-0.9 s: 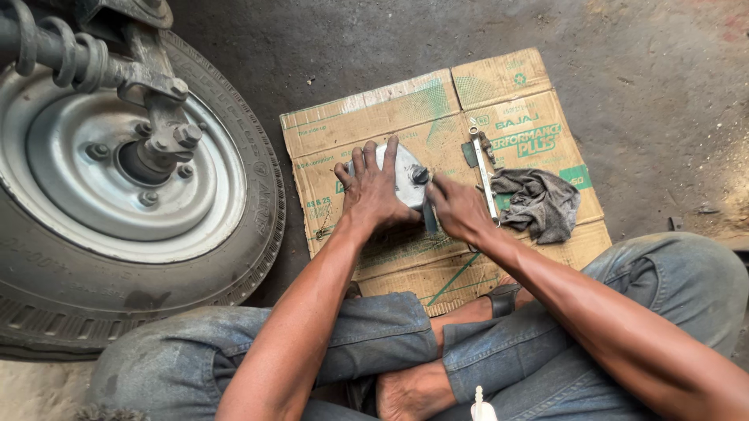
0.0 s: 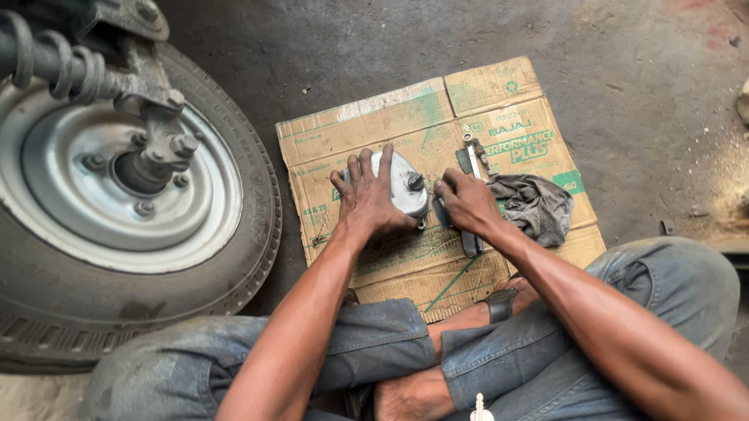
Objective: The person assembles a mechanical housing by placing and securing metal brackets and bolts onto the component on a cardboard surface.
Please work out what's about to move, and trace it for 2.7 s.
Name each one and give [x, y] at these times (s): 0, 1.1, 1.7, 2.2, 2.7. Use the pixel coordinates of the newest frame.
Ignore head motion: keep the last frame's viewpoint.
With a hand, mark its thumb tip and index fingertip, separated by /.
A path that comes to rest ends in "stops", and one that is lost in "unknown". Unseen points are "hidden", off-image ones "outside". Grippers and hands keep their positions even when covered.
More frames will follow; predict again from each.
silver metal housing: [396, 189] [396, 189] [395, 211] [401, 205] [393, 198]
small dark metal bracket: [441, 213] [443, 196] [437, 170] [416, 173] [427, 168]
left hand: [417, 232]/[385, 148] [417, 230]/[388, 146] [388, 225]/[397, 160] [422, 239]/[397, 164] [390, 243]/[383, 145]
right hand: [437, 181]/[447, 188] [439, 179]/[449, 183] [438, 170]/[431, 162] [421, 172]/[413, 167] [427, 167]/[421, 158]

